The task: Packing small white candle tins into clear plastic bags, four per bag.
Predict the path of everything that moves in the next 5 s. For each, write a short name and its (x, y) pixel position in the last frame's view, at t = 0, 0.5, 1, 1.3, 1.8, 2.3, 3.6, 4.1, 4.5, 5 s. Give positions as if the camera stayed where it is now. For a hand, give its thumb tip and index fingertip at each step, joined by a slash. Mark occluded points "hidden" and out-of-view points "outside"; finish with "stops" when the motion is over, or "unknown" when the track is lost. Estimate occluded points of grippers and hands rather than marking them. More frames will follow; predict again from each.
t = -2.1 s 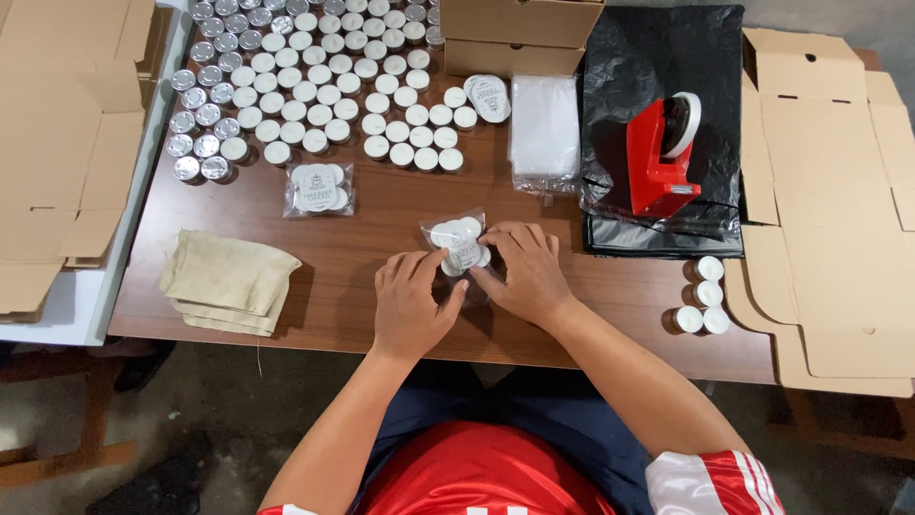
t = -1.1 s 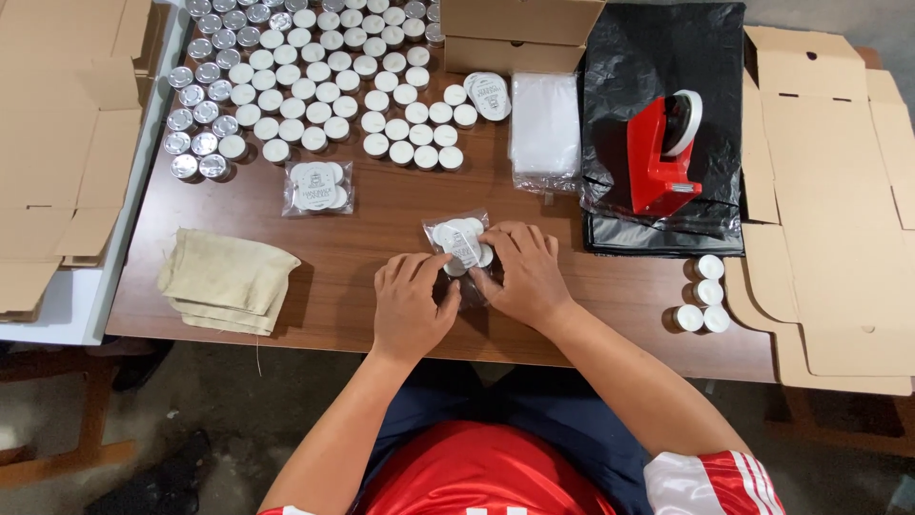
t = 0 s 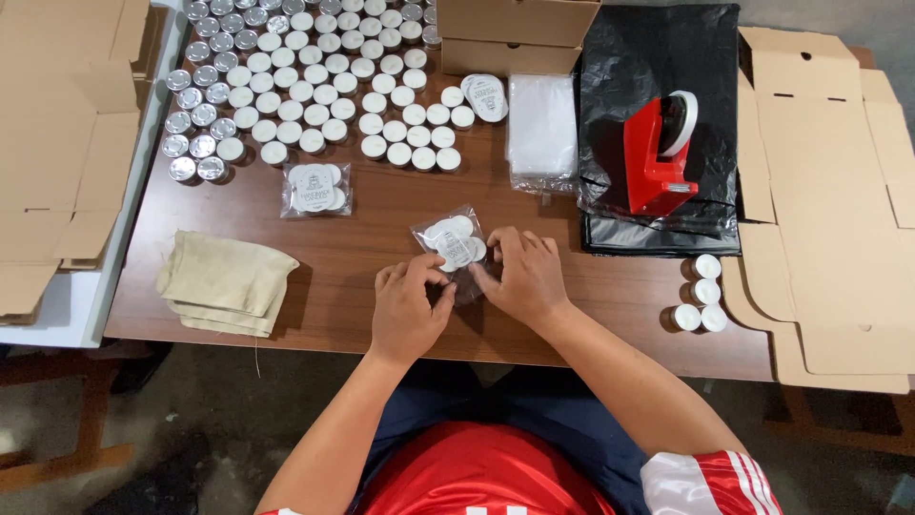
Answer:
clear bag of four white candle tins: (453, 246) (454, 246) (460, 253) (459, 252) (455, 255) (466, 269) (477, 294) (481, 298) (478, 303) (486, 303)
left hand: (449, 286)/(443, 265) (445, 287)/(443, 272) (428, 292)/(452, 274) (440, 279)/(441, 285) (443, 279)/(440, 276) (445, 269)/(445, 270) (444, 270)/(452, 264) (454, 274)/(459, 274) (448, 296)/(450, 292) (475, 328)/(477, 296)
right hand: (476, 271)/(492, 247) (489, 272)/(492, 260) (502, 288)/(491, 257) (498, 277)/(491, 274) (489, 295)/(483, 257) (487, 278)/(490, 274) (510, 270)/(505, 264) (509, 282)/(506, 279) (510, 303)/(510, 302) (510, 300)/(510, 302)

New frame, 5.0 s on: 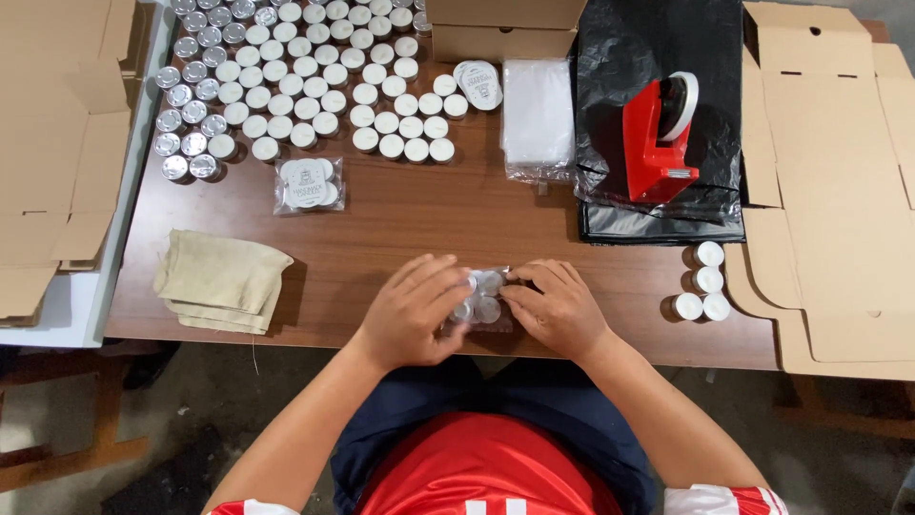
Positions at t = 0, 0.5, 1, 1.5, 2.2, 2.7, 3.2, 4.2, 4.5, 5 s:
piece of clear tape: hidden hidden hidden hidden (677, 176) (639, 221) (481, 294) hidden hidden hidden
left hand: (470, 323)/(472, 290) (480, 323)/(490, 298) (487, 325)/(490, 300) (487, 324)/(491, 300) (486, 324)/(490, 300) (485, 324)/(485, 301) (480, 326)/(466, 314) (477, 323)/(461, 319) (480, 323)/(466, 319) (470, 346)/(443, 286)
right hand: (507, 294)/(507, 296) (509, 295)/(511, 300) (703, 148)/(697, 159) (702, 149)/(690, 160) (673, 189)/(671, 191) (645, 223)/(643, 215) (487, 307)/(484, 282) (477, 299)/(493, 284) (491, 322)/(512, 306) (486, 326)/(476, 269)

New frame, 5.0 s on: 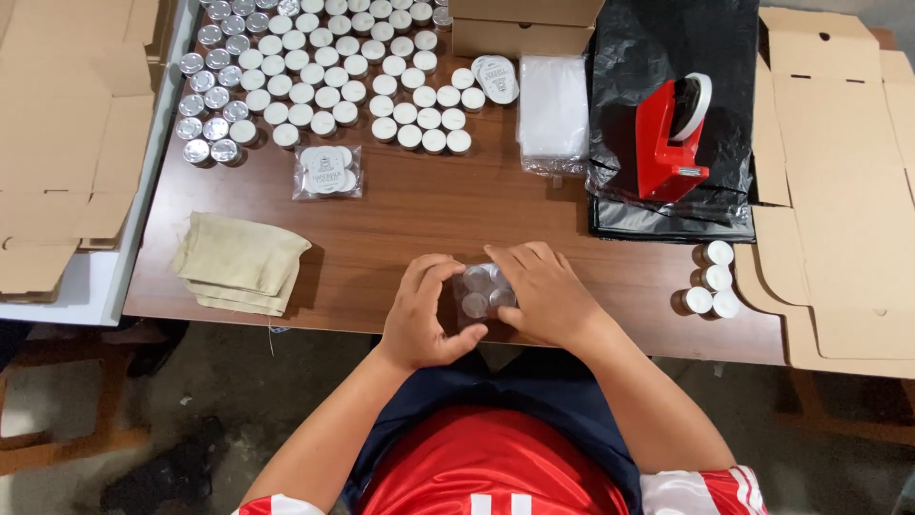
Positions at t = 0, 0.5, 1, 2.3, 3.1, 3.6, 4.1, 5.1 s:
clear bag of four white candle tins: (483, 290) (483, 260) (491, 269) stops
left hand: (487, 329)/(462, 271) (457, 280)/(441, 257) (473, 308)/(463, 238) (484, 307)/(462, 274) (483, 304)/(465, 279) (483, 304)/(464, 283) (481, 304)/(465, 282) (479, 304)/(471, 260)
right hand: (500, 313)/(492, 258) (502, 273)/(491, 265) (502, 303)/(508, 234) (503, 307)/(510, 269) (500, 304)/(509, 273) (502, 307)/(510, 276) (504, 309)/(511, 277) (504, 306)/(507, 256)

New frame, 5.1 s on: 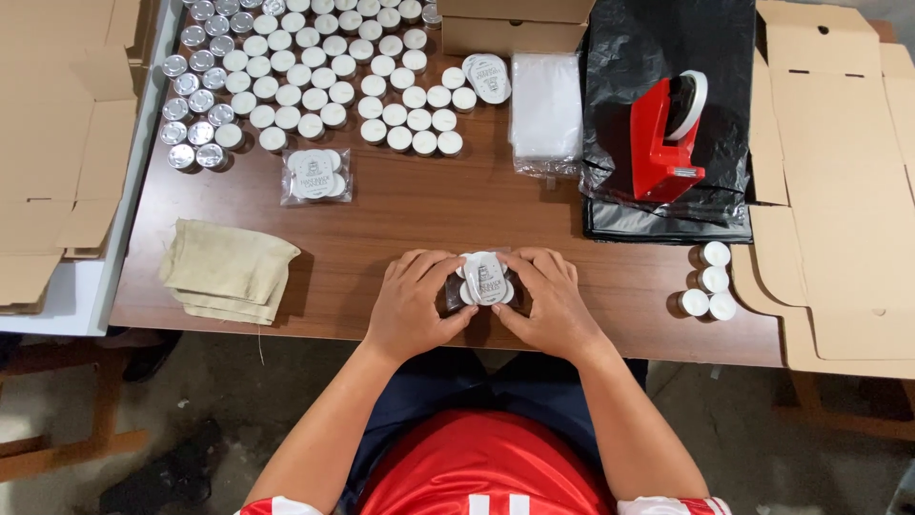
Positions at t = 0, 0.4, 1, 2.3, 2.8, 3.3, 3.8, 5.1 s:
clear bag of four white candle tins: (483, 279) (482, 280) (478, 290) (487, 274) (475, 257) (471, 260) (474, 261) (478, 264)
left hand: (471, 309)/(462, 265) (470, 316)/(463, 255) (473, 320)/(460, 266) (474, 279)/(474, 249) (458, 266)/(457, 237) (462, 278)/(454, 238) (464, 283)/(460, 241) (469, 283)/(471, 245)
right hand: (497, 310)/(499, 259) (491, 310)/(480, 254) (487, 327)/(482, 262) (510, 266)/(510, 221) (498, 270)/(498, 243) (487, 285)/(495, 249) (489, 289)/(497, 251) (499, 292)/(505, 261)

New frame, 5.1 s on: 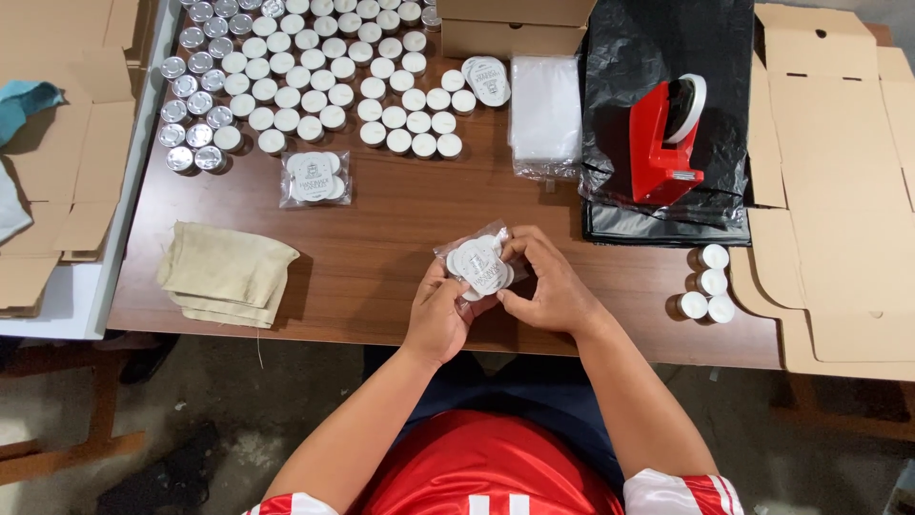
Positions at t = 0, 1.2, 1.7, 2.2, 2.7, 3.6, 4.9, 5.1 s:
clear bag of four white candle tins: (478, 265) (484, 285) (484, 282) (482, 281) (485, 283) (481, 281) (360, 189) (305, 170)
left hand: (468, 284)/(470, 246) (459, 275)/(483, 258) (461, 277)/(482, 258) (454, 264)/(490, 261) (459, 265)/(491, 269) (462, 274)/(483, 262) (481, 330)/(514, 296) (487, 313)/(490, 291)
right hand: (499, 293)/(505, 262) (474, 324)/(489, 258) (477, 319)/(477, 248) (472, 312)/(476, 250) (469, 315)/(489, 257) (473, 312)/(480, 247) (369, 222)/(352, 158) (317, 199)/(296, 135)

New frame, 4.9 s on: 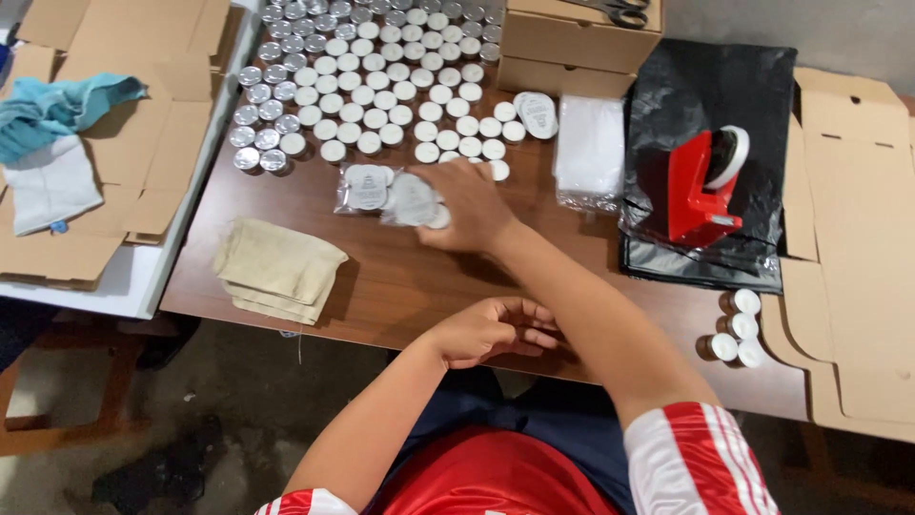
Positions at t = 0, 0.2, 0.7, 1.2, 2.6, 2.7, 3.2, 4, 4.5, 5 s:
clear bag of four white candle tins: (415, 202) (364, 179) stops
empty clear plastic bag: hidden hidden hidden hidden hidden hidden (588, 140) (587, 226) (535, 293) (535, 283)
left hand: (517, 347)/(552, 317) (521, 332)/(527, 311) (533, 326)/(523, 312) (517, 325)/(522, 301) (514, 286)/(513, 275) (515, 286)/(513, 275) (512, 289)/(512, 277) (523, 292)/(520, 267) (515, 281)/(516, 271) (511, 257)/(485, 222)
right hand: (418, 233)/(411, 172) (371, 207)/(360, 146) (366, 213)/(356, 151) (486, 258)/(490, 215) (590, 182)/(588, 181) (591, 176)/(591, 178) (587, 179)/(585, 178) (578, 260)/(592, 264) (577, 272)/(569, 264) (570, 297)/(576, 275)

